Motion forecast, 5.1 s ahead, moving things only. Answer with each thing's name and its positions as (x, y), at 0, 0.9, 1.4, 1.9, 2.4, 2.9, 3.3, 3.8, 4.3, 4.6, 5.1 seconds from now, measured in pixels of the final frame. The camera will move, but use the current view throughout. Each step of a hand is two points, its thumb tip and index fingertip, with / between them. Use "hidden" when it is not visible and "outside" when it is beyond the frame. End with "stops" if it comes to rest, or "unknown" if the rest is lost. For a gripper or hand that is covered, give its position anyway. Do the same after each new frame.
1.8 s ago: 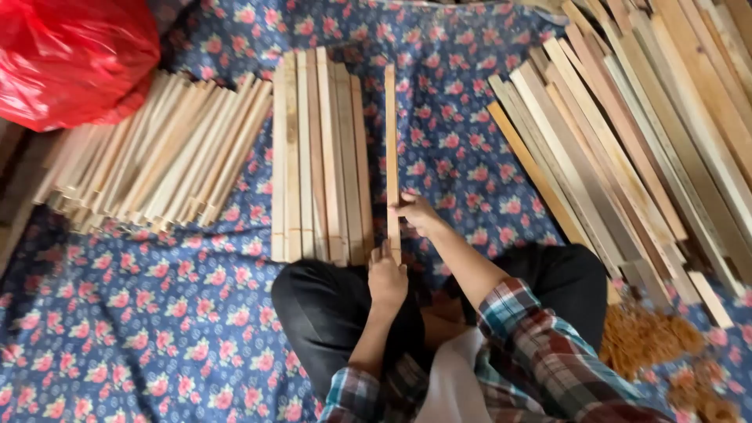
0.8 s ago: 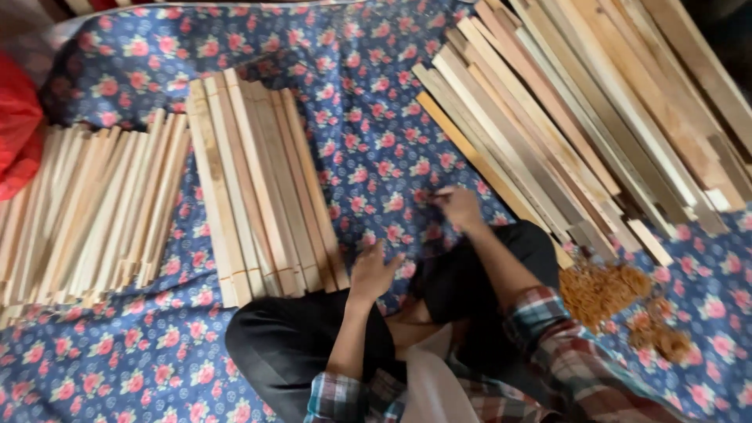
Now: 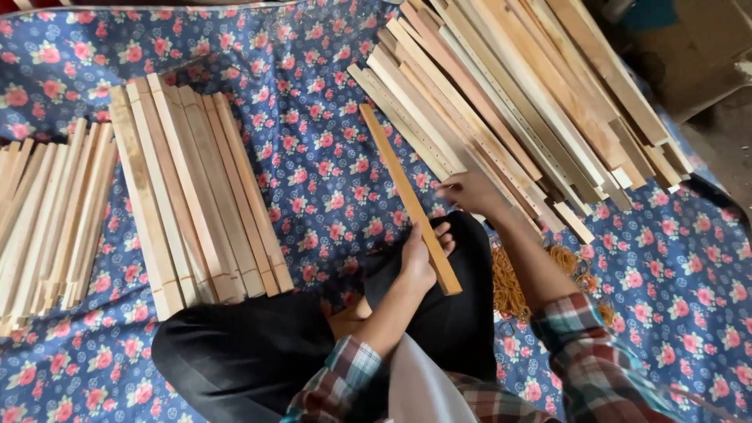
orange-brown wooden slat: (409, 197) (405, 197) (403, 198) (391, 200) (389, 201) (385, 199) (400, 174) (422, 226) (394, 267) (390, 280) (403, 284)
pale wooden slat with drilled holes: (421, 139) (434, 149) (410, 198) (393, 211) (390, 208) (384, 204) (400, 178) (424, 234) (400, 273) (397, 285) (412, 283)
left hand: (417, 223)/(434, 224) (411, 222)/(421, 223) (415, 222)/(429, 226) (403, 225)/(415, 228) (402, 223)/(418, 226) (400, 220)/(410, 223) (392, 235)/(403, 237) (340, 291)/(345, 297) (324, 310)/(326, 334) (336, 335)/(333, 315) (413, 310)/(400, 274)
right hand: (438, 193)/(442, 189) (478, 205)/(486, 197) (426, 266)/(434, 244) (415, 274)/(419, 253) (414, 274)/(419, 254) (408, 275)/(412, 252) (459, 166)/(442, 158) (556, 140)/(570, 120) (524, 191)/(540, 178) (522, 221)/(533, 216) (496, 232)/(509, 226)

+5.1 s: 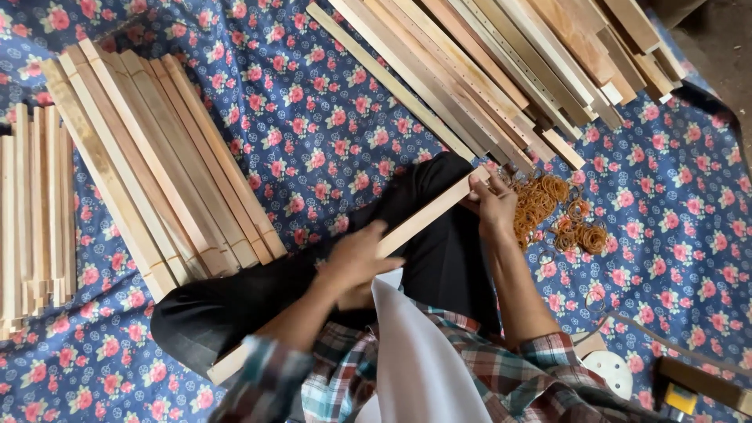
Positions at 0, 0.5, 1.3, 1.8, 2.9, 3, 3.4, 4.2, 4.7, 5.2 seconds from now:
orange-brown wooden slat: (385, 241) (349, 278) (339, 291) (310, 288) (294, 317) (292, 320) (291, 318) (283, 338) (206, 258) (295, 158)
pale wooden slat with drilled holes: (390, 243) (352, 283) (342, 295) (312, 292) (297, 320) (295, 324) (294, 321) (286, 342) (207, 260) (295, 158)
orange rubber band: hidden hidden hidden hidden (445, 210) (436, 216) (396, 228) (412, 232) (406, 251) (399, 259)
left hand: (398, 265)/(381, 231) (416, 241)/(404, 232) (449, 202)/(442, 209) (450, 209)/(439, 216) (418, 230)/(405, 235) (414, 236)/(404, 238) (378, 206)/(378, 199) (399, 247)/(395, 237) (387, 257)/(379, 245) (312, 148)/(318, 158)
right hand: (475, 174)/(487, 166) (474, 179)/(488, 170) (463, 197)/(473, 183) (492, 204)/(498, 203) (444, 222)/(447, 184) (431, 235)/(428, 192) (399, 256)/(405, 242) (410, 220)/(409, 209) (411, 257)/(402, 251) (403, 262)/(400, 266)

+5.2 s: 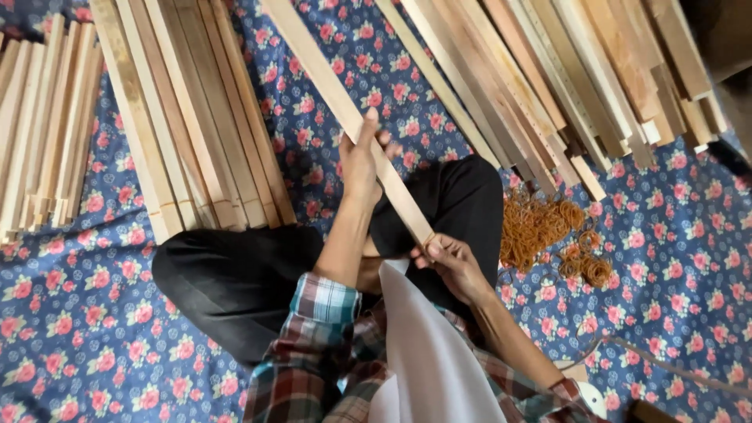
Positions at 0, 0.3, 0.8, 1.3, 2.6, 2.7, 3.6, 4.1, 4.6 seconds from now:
orange-brown wooden slat: (349, 118) (397, 122) (406, 120) (403, 121) (446, 148) (443, 180) (336, 275) stops
pale wooden slat with drilled holes: (349, 118) (397, 122) (406, 120) (403, 121) (451, 153) (446, 188) (337, 280) stops
orange rubber band: (425, 242) (414, 253) (412, 257) (411, 260) hidden hidden (212, 351) stops
left hand: (371, 111)/(370, 124) (419, 118)/(411, 132) (428, 114)/(418, 129) (426, 121)/(416, 137) (422, 217)/(404, 211) (407, 246)/(393, 235) (453, 209)/(434, 215) (458, 217)/(440, 220) (460, 220)/(444, 222)
right hand: (430, 246)/(424, 250) (407, 233)/(403, 254) (398, 247)/(399, 261) (409, 257)/(389, 260) (555, 116)/(527, 96) (606, 90)/(582, 76) (489, 183)/(485, 182) (502, 193)/(506, 192) (505, 191)/(508, 192)

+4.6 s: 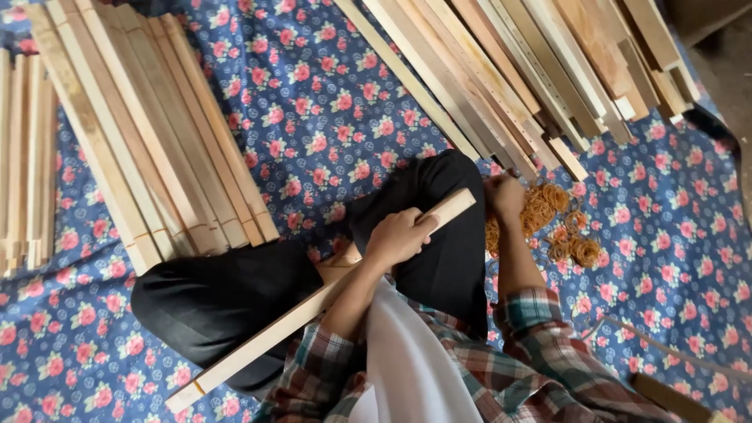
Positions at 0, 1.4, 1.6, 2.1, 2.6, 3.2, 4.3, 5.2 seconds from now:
orange-brown wooden slat: (322, 296) (306, 287) (302, 297) (252, 325) (233, 336) (153, 248) (260, 224) (341, 227)
pale wooden slat with drilled holes: (324, 300) (308, 291) (305, 302) (254, 330) (235, 339) (153, 251) (261, 226) (342, 230)
orange rubber band: (199, 387) (206, 405) (181, 399) (113, 376) (111, 404) (10, 189) hidden (226, 255)
orange rubber band: hidden (433, 199) (437, 202) (424, 244) (395, 245) hidden (454, 243) hidden
left hand: (435, 224)/(423, 227) (402, 189)/(400, 202) (417, 214)/(409, 225) (393, 257)/(387, 258) (369, 263)/(364, 275) (397, 285)/(374, 280) (89, 186)/(121, 172) (215, 246)/(221, 245)
right hand: (487, 184)/(490, 184) (484, 217)/(472, 198) (481, 193)/(449, 175) (420, 204)/(398, 215) (424, 200)/(414, 210) (400, 286)/(407, 291) (458, 212)/(443, 213) (519, 163)/(495, 161)

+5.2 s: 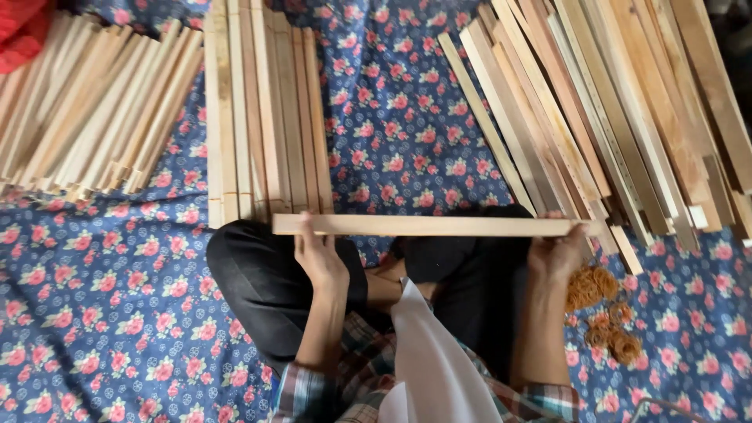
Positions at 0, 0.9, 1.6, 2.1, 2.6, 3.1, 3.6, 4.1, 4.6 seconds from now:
orange-brown wooden slat: (432, 223) (408, 160) (332, 110) (324, 110) (309, 122) stops
pale wooden slat with drilled holes: (432, 227) (409, 160) (333, 110) (326, 110) (309, 122) stops
pale greenish wooden slat: (485, 125) (485, 125) (485, 125) (485, 125) (494, 120) (482, 140) (455, 185) (449, 191) (449, 189)
pinkish wooden slat with drilled holes: hidden hidden hidden hidden hidden hidden (538, 148) (534, 139) (511, 145)
left hand: (305, 210)/(302, 214) (394, 265)/(399, 252) (343, 216)/(329, 193) (368, 213)/(336, 190) (447, 244)/(437, 221) (453, 185)/(465, 194) (438, 204)/(450, 210) (439, 211)/(448, 214) (441, 212)/(449, 213)
right hand: (594, 227)/(570, 219) (406, 190)/(399, 180) (336, 148)/(340, 137) (337, 156)/(338, 138) (514, 188)/(529, 172) (471, 198)/(486, 189) (566, 209)/(585, 217) (567, 205)/(569, 215) (526, 206)/(524, 209)

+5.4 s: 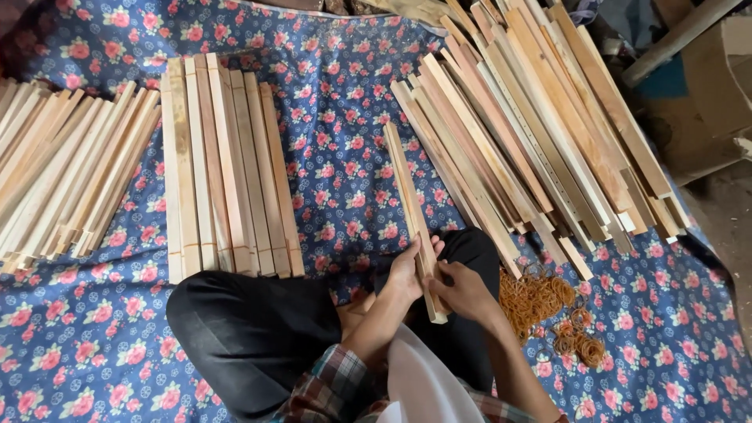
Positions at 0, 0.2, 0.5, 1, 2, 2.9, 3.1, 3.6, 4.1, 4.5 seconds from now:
pale greenish wooden slat: (410, 220) (409, 219) (409, 221) (481, 140) (480, 255) (406, 267) (392, 267) (356, 289) (359, 281) (352, 291)
pinkish wooden slat with drilled holes: (418, 217) (418, 216) (418, 219) (477, 149) (441, 259) (382, 277) (371, 277) (334, 300) (322, 305) (319, 317)
left hand: (416, 235)/(430, 236) (415, 233)/(429, 236) (418, 237)/(428, 240) (391, 243)/(383, 219) (340, 311)/(345, 279) (299, 316)/(306, 290) (301, 313)/(307, 287) (461, 252)/(443, 260) (450, 254)/(437, 262) (443, 256)/(431, 268)
right hand: (425, 284)/(438, 282) (428, 287)/(439, 281) (431, 293)/(437, 278) (517, 164)/(503, 153) (614, 214)/(593, 192) (543, 224)/(526, 218) (514, 234)/(504, 230) (477, 252)/(475, 253) (500, 284)/(504, 284) (518, 288)/(520, 285)

